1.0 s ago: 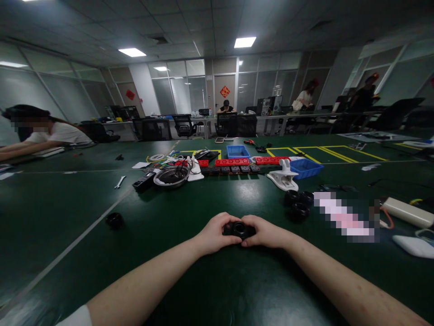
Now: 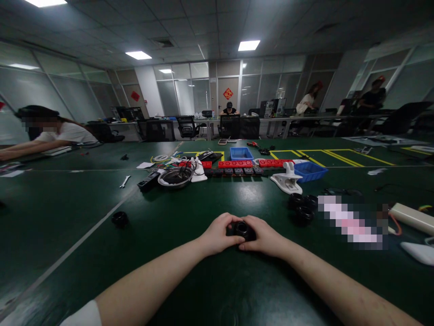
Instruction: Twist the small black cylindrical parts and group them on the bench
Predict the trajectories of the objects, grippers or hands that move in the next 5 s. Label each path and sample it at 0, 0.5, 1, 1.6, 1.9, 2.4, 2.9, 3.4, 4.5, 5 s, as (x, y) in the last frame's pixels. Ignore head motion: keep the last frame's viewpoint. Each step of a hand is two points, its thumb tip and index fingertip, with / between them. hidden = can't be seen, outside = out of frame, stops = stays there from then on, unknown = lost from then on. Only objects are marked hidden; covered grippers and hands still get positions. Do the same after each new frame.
right hand: (241, 248)/(238, 227) (245, 247)/(241, 234) (244, 248)/(243, 233) (238, 240)/(243, 227) (243, 243)/(240, 230) (244, 244)/(242, 233) (241, 242)/(247, 232) (246, 247)/(240, 232) (240, 245)/(246, 232) (243, 248)/(239, 231)

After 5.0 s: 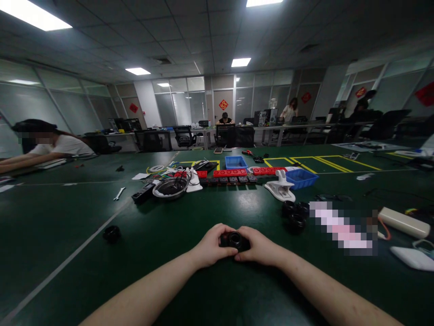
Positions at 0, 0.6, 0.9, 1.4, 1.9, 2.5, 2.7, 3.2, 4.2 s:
black threaded cylindrical part: (234, 240) (234, 241) (234, 240) (233, 242) (229, 241) (226, 235) (229, 240) (233, 250) (315, 225)
black cylindrical ring cap: (238, 242) (238, 242) (238, 242) (238, 241) (244, 226) (245, 229) (242, 232) stops
left hand: (236, 252)/(237, 236) (236, 254)/(238, 237) (238, 254)/(236, 236) (237, 268)/(234, 233) (235, 252)/(233, 239) (232, 246)/(228, 231) (236, 256)/(230, 237) (237, 273)/(229, 250) (236, 270)/(233, 248)
right hand: (237, 260)/(233, 242) (238, 260)/(237, 244) (236, 261)/(238, 244) (234, 253)/(231, 222) (241, 234)/(240, 219) (242, 229)/(245, 218) (247, 227)/(248, 227) (230, 261)/(237, 248) (308, 229)/(322, 238)

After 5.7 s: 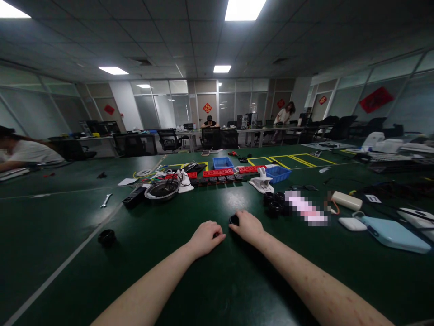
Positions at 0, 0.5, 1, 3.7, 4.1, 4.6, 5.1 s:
black cylindrical ring cap: (234, 220) (307, 216) (294, 201) hidden hidden hidden hidden
black cylindrical fitting with cap: (107, 238) (107, 238) (107, 238) (151, 222) (231, 236) (234, 234) (234, 234)
left hand: (226, 236)/(221, 240) (227, 235)/(222, 239) (228, 234)/(223, 238) (160, 223)/(153, 226) (239, 244)/(234, 236) (210, 210)/(219, 219) (205, 209)/(214, 218)
right hand: (232, 227)/(237, 220) (303, 222)/(302, 211) (289, 203)/(295, 193) (264, 217)/(259, 210) (247, 227)/(238, 221) (244, 206)/(246, 220) (243, 207)/(246, 221)

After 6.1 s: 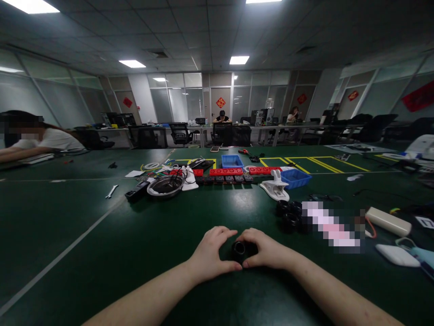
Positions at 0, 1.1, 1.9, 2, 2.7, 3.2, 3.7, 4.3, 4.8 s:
left hand: (241, 270)/(238, 233) (241, 261)/(236, 246) (238, 261)/(242, 244) (238, 261)/(242, 244) (237, 257)/(236, 244) (237, 266)/(238, 248) (240, 264)/(239, 247) (238, 261)/(235, 245) (238, 268)/(240, 250)
right hand: (246, 269)/(237, 245) (241, 264)/(239, 254) (241, 268)/(236, 253) (242, 267)/(237, 254) (233, 258)/(238, 247) (238, 272)/(235, 254) (240, 269)/(235, 257) (231, 264)/(236, 248) (243, 273)/(236, 258)

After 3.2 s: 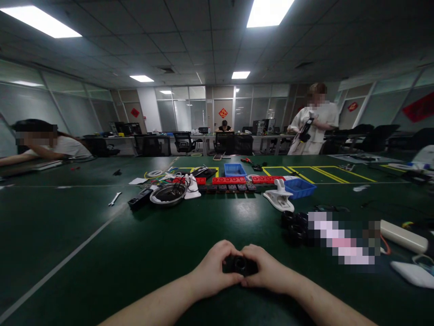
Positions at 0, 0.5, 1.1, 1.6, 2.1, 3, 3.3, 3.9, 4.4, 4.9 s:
right hand: (243, 289)/(240, 269) (245, 285)/(240, 271) (236, 279)/(241, 262) (249, 290)/(240, 273) (245, 294)/(242, 272) (247, 289)/(241, 269) (246, 288)/(245, 272) (235, 287)/(242, 266) (248, 288)/(244, 274) (246, 287)/(242, 272)

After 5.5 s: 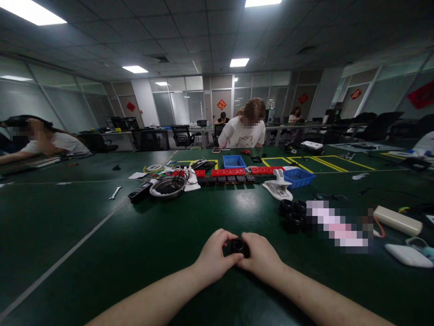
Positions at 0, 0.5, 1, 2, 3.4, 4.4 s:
left hand: (240, 257)/(238, 243) (241, 260)/(244, 243) (242, 262)/(242, 246) (240, 261)/(240, 243) (239, 268)/(244, 246) (238, 260)/(239, 243)
right hand: (238, 259)/(242, 251) (244, 267)/(239, 254) (241, 267)/(244, 254) (241, 262)/(237, 255) (243, 269)/(238, 259) (237, 260)/(238, 249)

